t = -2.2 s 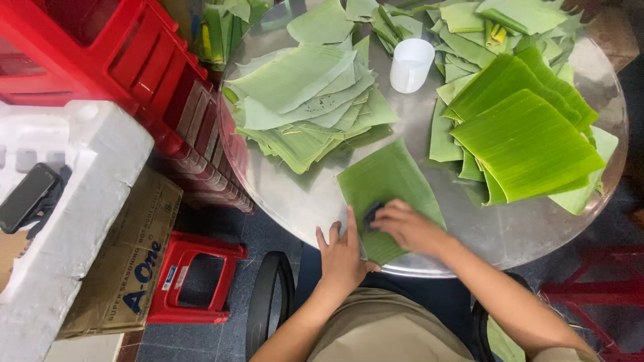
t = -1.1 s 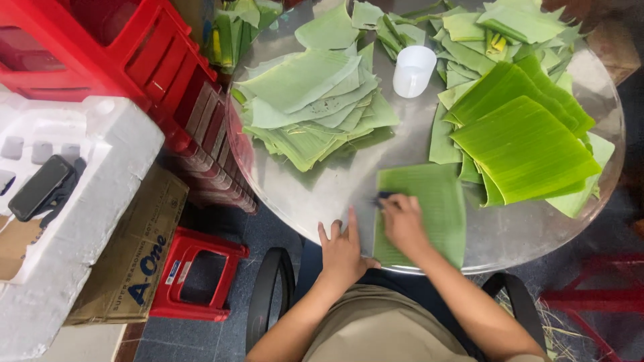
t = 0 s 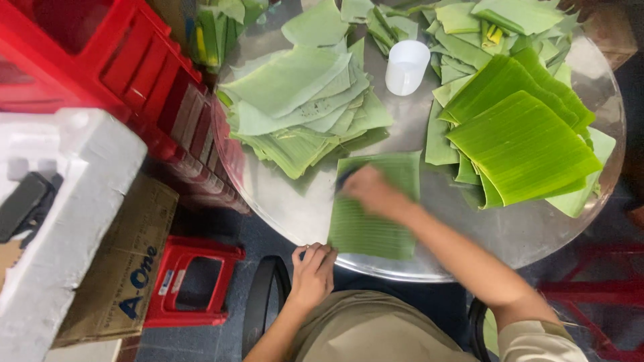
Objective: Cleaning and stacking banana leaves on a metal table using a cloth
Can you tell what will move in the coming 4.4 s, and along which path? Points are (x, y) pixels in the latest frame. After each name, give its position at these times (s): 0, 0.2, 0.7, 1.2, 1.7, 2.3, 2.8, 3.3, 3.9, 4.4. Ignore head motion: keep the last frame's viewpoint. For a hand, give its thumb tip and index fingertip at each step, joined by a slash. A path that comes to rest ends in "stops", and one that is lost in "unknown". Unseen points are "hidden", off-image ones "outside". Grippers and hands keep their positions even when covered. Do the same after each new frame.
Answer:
dark blue cloth: (346, 180) (320, 219) (326, 209) (437, 207) (516, 240) (419, 216) (319, 201) (320, 206) (371, 199) (376, 222)
square banana leaf piece: (375, 205) (373, 199) (374, 202) (375, 208) (431, 257) (375, 213) (388, 210) stops
left hand: (324, 261)/(336, 250) (337, 265)/(337, 250) (336, 263)/(337, 252) (336, 254)/(338, 251) (345, 240)/(353, 244) (313, 208)/(315, 206) (309, 215)/(315, 213) (308, 216)/(313, 214) (313, 214)/(315, 208) (323, 214)/(315, 203)
right hand: (341, 188)/(341, 203) (340, 222)/(319, 232) (326, 216)/(326, 223) (434, 212)/(431, 201) (531, 232)/(530, 210) (424, 207)/(433, 178) (319, 207)/(312, 198) (324, 215)/(318, 207) (362, 220)/(362, 212) (372, 240)/(368, 231)

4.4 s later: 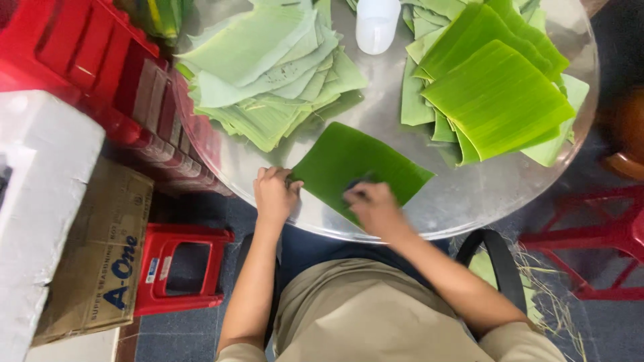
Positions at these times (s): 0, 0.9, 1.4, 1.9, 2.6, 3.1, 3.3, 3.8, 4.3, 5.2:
dark blue cloth: (354, 188) (426, 195) (429, 192) (429, 192) (428, 194) (437, 203) (438, 203) (464, 192) (342, 182) (319, 148)
square banana leaf piece: (358, 173) (437, 96) (489, 68) (489, 79) stops
oblong banana leaf piece: (248, 44) (248, 44) (248, 44) (248, 44) (249, 44) (376, 172) (376, 187) (363, 177) (365, 174) (361, 179)
left hand: (301, 185)/(291, 175) (343, 90)/(349, 76) (429, 81)/(418, 74) (337, 78)/(329, 62) (245, 84)/(246, 82) (401, 218)/(398, 213) (406, 206)/(406, 202) (339, 220)/(321, 201) (337, 215)/(327, 188) (325, 187)/(319, 161)
right hand: (351, 206)/(346, 198) (426, 207)/(422, 199) (428, 207)/(423, 198) (428, 206)/(424, 198) (428, 206)/(425, 196) (429, 207)/(439, 187) (432, 208)/(448, 189) (459, 194)/(475, 183) (345, 184)/(347, 160) (322, 157)/(314, 149)

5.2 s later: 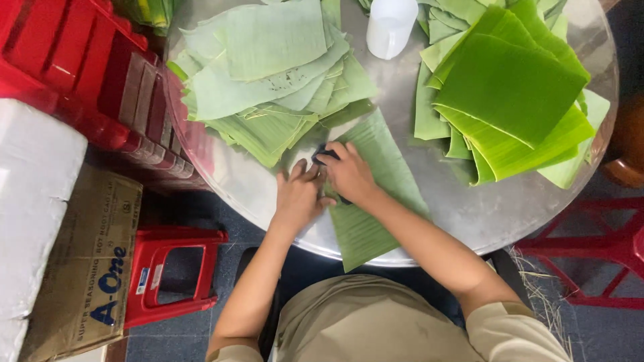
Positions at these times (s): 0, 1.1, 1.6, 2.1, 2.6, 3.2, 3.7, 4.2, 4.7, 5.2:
dark blue cloth: (325, 158) (331, 142) (322, 150) (329, 145) (338, 172) (342, 146) (308, 152) (305, 167) (350, 169) (310, 159)
oblong banana leaf piece: (370, 193) (365, 193) (367, 192) (367, 194) (369, 192) (371, 198) (364, 191) stops
left hand: (332, 203)/(326, 174) (330, 203)/(322, 176) (328, 202)/(322, 176) (328, 201)/(322, 176) (328, 202)/(323, 180) (377, 171)/(365, 143) (334, 173)/(330, 151) (297, 153)/(296, 136) (366, 190)/(364, 165) (315, 169)/(310, 149)
right hand: (328, 168)/(320, 159) (335, 152)/(331, 151) (324, 160)/(320, 153) (331, 159)/(327, 150) (324, 159)/(325, 147) (374, 139)/(364, 132) stops

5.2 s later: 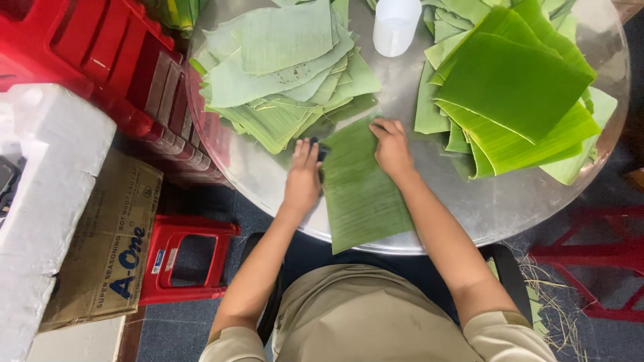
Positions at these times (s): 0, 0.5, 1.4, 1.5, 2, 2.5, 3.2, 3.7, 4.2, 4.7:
dark blue cloth: (316, 153) (357, 170) (389, 158) (410, 151) (382, 156) (359, 163) (358, 179) (355, 194) (359, 201) (355, 163)
oblong banana leaf piece: (366, 185) (376, 189) (369, 183) (371, 182) (370, 180) (371, 181) (373, 181) (372, 180) (372, 166) (367, 155)
left hand: (321, 163)/(316, 143) (344, 166)/(335, 136) (338, 196)/(336, 175) (338, 197)/(338, 179) (339, 198)/(337, 176) (335, 208)/(337, 177) (335, 209)/(335, 180) (319, 199)/(335, 176) (321, 193)/(336, 178) (322, 189)/(336, 180)
right hand: (380, 137)/(369, 127) (358, 169)/(366, 143) (378, 169)/(375, 152) (395, 156)/(396, 140) (375, 169)/(366, 154) (350, 171)/(345, 156) (356, 196)/(344, 185) (358, 214)/(335, 204) (358, 217)/(338, 222) (355, 170)/(336, 155)

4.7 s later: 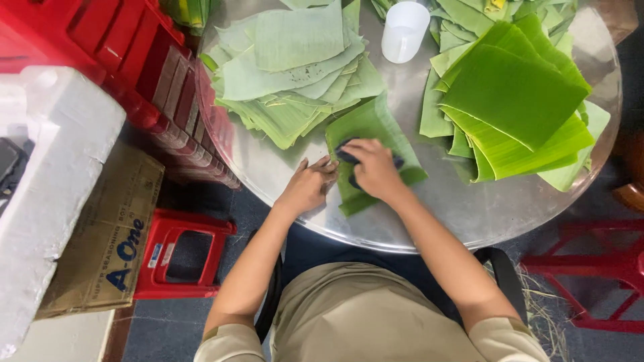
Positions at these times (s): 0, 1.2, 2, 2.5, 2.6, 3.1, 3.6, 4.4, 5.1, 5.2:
dark blue cloth: (360, 161) (398, 184) (379, 183) (387, 113) (389, 108) (395, 118) (392, 138) (593, 239) (326, 165) (349, 139)
oblong banana leaf piece: (372, 154) (375, 169) (379, 168) (371, 176) (371, 173) (381, 177) (376, 175) (422, 193) (384, 171) (379, 176)
left hand: (328, 185)/(341, 178) (353, 235)/(342, 182) (354, 234)/(342, 181) (353, 236)/(341, 183) (353, 236)/(340, 183) (352, 237)/(340, 183) (352, 239)/(341, 185) (341, 184)/(351, 183) (301, 198)/(306, 193) (300, 199)/(305, 191)
right hand: (360, 168)/(343, 153) (387, 193)/(377, 182) (364, 197)/(358, 193) (380, 123)/(380, 116) (382, 117)/(382, 109) (391, 123)/(393, 113) (381, 141)/(383, 132) outside (309, 187)/(302, 169) (327, 159)/(326, 140)

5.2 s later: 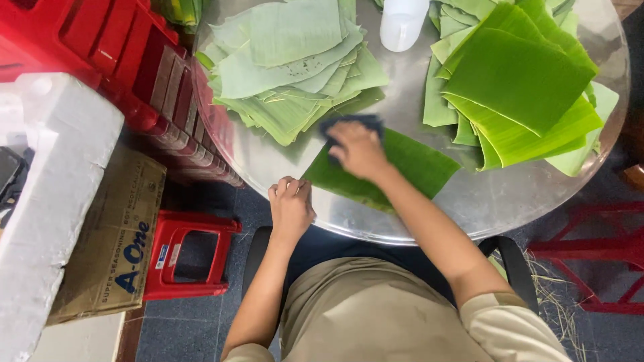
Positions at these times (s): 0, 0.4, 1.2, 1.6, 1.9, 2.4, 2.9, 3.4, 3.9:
dark blue cloth: (351, 132) (329, 163) (426, 180) (395, 144) (415, 148) (460, 197) (460, 206) (447, 217) (444, 215)
oblong banana leaf piece: (382, 168) (386, 164) (375, 167) (378, 167) (376, 166) (392, 167) (401, 169) (519, 56) outside
left hand: (304, 195)/(309, 186) (305, 194)/(310, 189) (353, 216)/(355, 203) (382, 232)/(377, 214) (385, 229)/(377, 213) (345, 167)/(326, 148) (357, 159)/(354, 153) (447, 87)/(450, 67) (571, 18)/outside
right hand: (329, 153)/(327, 134) (311, 187)/(303, 174) (418, 176)/(425, 163) (369, 153)/(369, 137) (393, 167)/(390, 148) (440, 215)/(439, 196) (441, 220)/(439, 205) (425, 236)/(421, 222) (422, 239)/(419, 221)

